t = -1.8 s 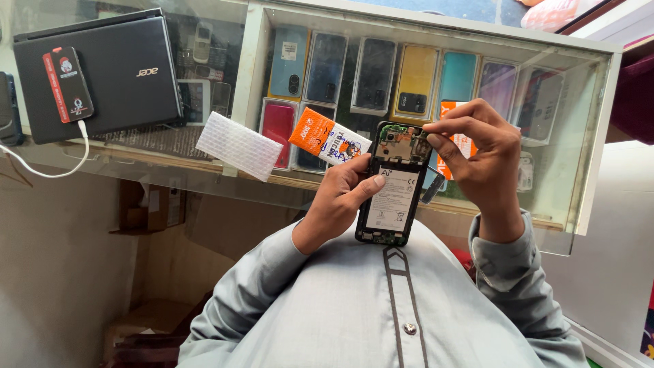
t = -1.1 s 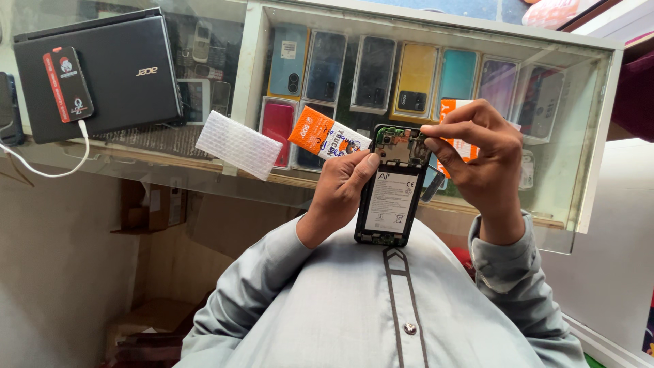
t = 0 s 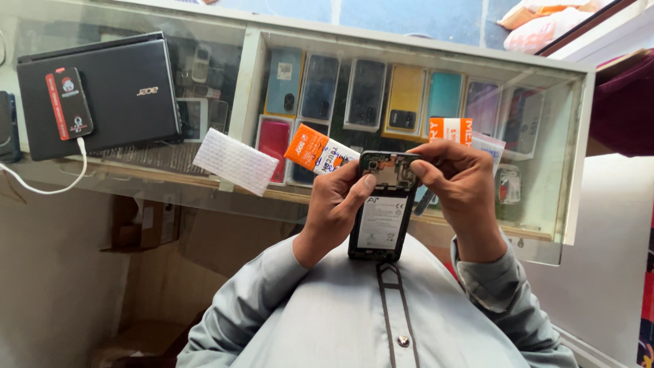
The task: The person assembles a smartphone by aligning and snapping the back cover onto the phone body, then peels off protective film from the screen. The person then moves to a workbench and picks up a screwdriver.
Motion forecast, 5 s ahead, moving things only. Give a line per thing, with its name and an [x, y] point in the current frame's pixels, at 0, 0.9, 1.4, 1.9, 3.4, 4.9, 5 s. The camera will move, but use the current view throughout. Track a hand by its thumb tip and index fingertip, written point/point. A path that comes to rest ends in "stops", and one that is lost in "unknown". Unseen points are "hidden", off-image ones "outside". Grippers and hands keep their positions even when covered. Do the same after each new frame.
left hand: [371, 176]/[384, 170] [384, 193]/[391, 190] [386, 195]/[391, 194] [384, 191]/[392, 185] [380, 172]/[384, 175] [379, 177]/[386, 170] [376, 177]/[383, 170]
right hand: [416, 165]/[413, 155] [421, 182]/[414, 169] [412, 180]/[407, 175] [406, 178]/[403, 170] [397, 157]/[388, 158] [388, 165]/[382, 167] [389, 169]/[381, 169]

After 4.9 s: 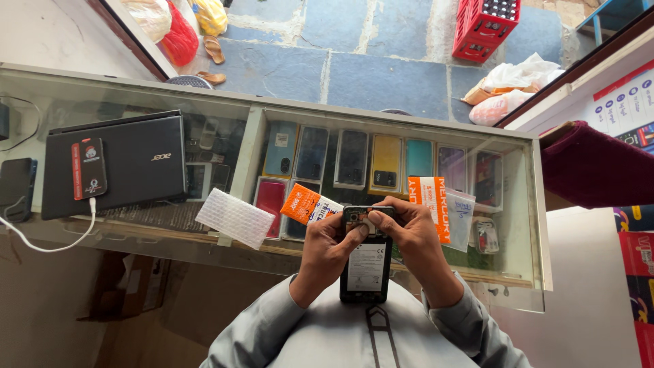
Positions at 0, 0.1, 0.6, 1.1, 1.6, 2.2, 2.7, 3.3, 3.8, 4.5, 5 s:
opened smartphone body with exposed battery: [366, 254] [365, 254] [360, 253] [355, 251] [354, 252] [359, 245] [361, 247] [360, 247] stops
right hand: [373, 215]/[368, 217] [374, 218]/[367, 219] [372, 214]/[366, 220] [369, 218]/[361, 218] [369, 220]/[365, 224] [375, 215]/[371, 217] [378, 216]/[372, 217] [376, 217]/[372, 219] [371, 213]/[367, 215] outside outside/[432, 333]

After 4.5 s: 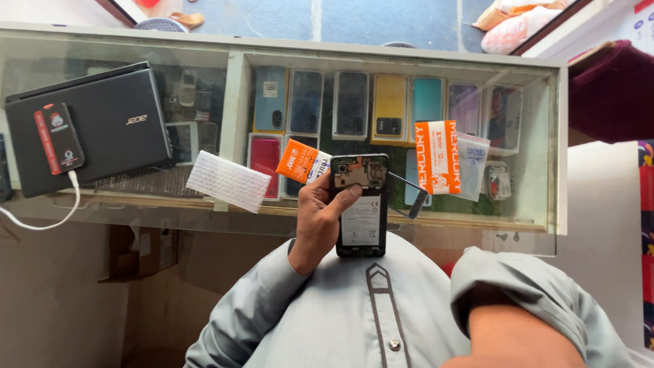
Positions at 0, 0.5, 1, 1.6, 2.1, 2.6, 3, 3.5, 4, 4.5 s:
left hand: [357, 189]/[363, 176] [357, 187]/[362, 174] [360, 188]/[365, 174] [368, 186]/[369, 170] [367, 187]/[366, 175] [366, 191]/[366, 177] [358, 187]/[362, 174] [361, 193]/[365, 182] [363, 197]/[367, 184] [364, 201]/[368, 188]
right hand: outside outside/[460, 350] [382, 157]/[379, 142] [380, 164]/[379, 159] [378, 165]/[376, 160] [379, 166]/[376, 163] [380, 183]/[370, 174] [387, 202]/[379, 186] [384, 200]/[379, 188] [383, 203]/[381, 193]

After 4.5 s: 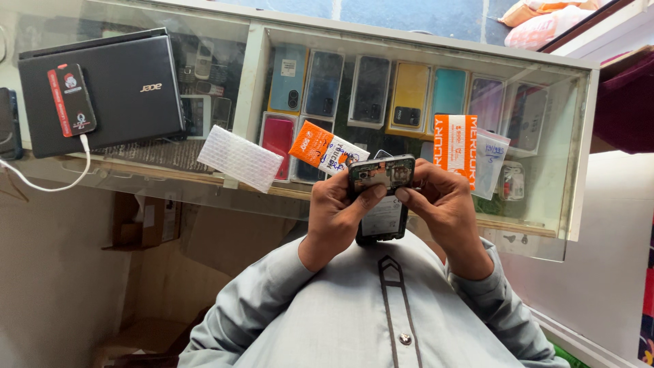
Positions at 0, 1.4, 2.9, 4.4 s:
opened smartphone body with exposed battery: [381, 199] [383, 195] [332, 188] [344, 177]
black and purple phone back cover frame: [402, 179] hidden [400, 180] [429, 164]
left hand: [380, 189]/[385, 177] [387, 183]/[389, 169] [322, 153]/[335, 157] [294, 142]/[344, 129]
right hand: [399, 193]/[398, 182] [402, 181]/[402, 177] [439, 171]/[440, 171] [468, 181]/[414, 163]

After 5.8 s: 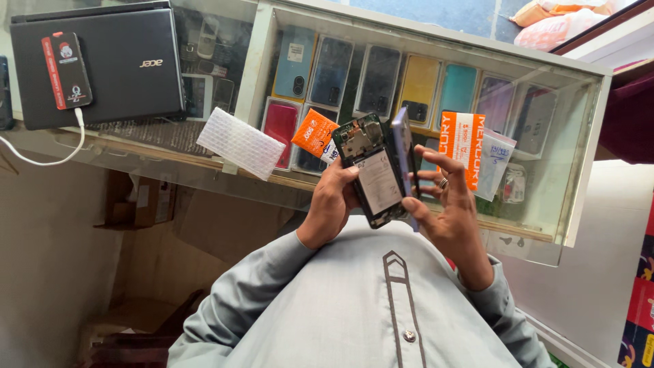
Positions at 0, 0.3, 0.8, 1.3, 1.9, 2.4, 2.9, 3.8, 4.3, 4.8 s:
black and purple phone back cover frame: [406, 167] [382, 162] [379, 160] [377, 159] [380, 161] stops
left hand: [350, 170]/[367, 156] [346, 169]/[371, 146] [345, 171]/[368, 143] [349, 172]/[370, 142] [349, 162]/[362, 129] [349, 161]/[366, 140] [351, 160]/[364, 137] [351, 163]/[359, 119] [348, 160]/[358, 129] [350, 159]/[362, 134]
right hand: [404, 201]/[427, 154] [377, 200]/[407, 151] [368, 200]/[385, 158] [366, 204]/[367, 165] [373, 205]/[374, 166] [381, 203]/[376, 171] [376, 210]/[370, 169] [372, 214]/[367, 172] [367, 219]/[364, 172] [368, 222]/[368, 172]

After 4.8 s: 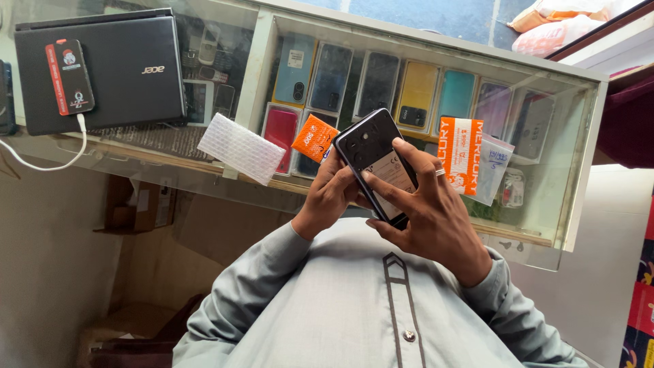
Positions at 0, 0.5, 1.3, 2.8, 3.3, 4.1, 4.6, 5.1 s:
opened smartphone body with exposed battery: [380, 171] [380, 173] [383, 175] [377, 179] [375, 179] [375, 182] [378, 191] [375, 209]
black and purple phone back cover frame: [380, 169] [380, 171] [383, 173] [377, 176] [375, 177] [375, 180] [382, 187] [386, 205]
left hand: [350, 164]/[361, 139] [346, 173]/[364, 140] [348, 170]/[367, 144] [348, 167]/[362, 150] [349, 167]/[361, 148] [348, 171]/[360, 150] [358, 200]/[347, 122] [376, 222]/[373, 147]
right hand: [368, 226]/[367, 177] [372, 226]/[367, 177] [374, 226]/[367, 179] [368, 225]/[361, 183] [367, 223]/[360, 183] [365, 230]/[360, 186] [372, 228]/[374, 184] [384, 246]/[378, 198]

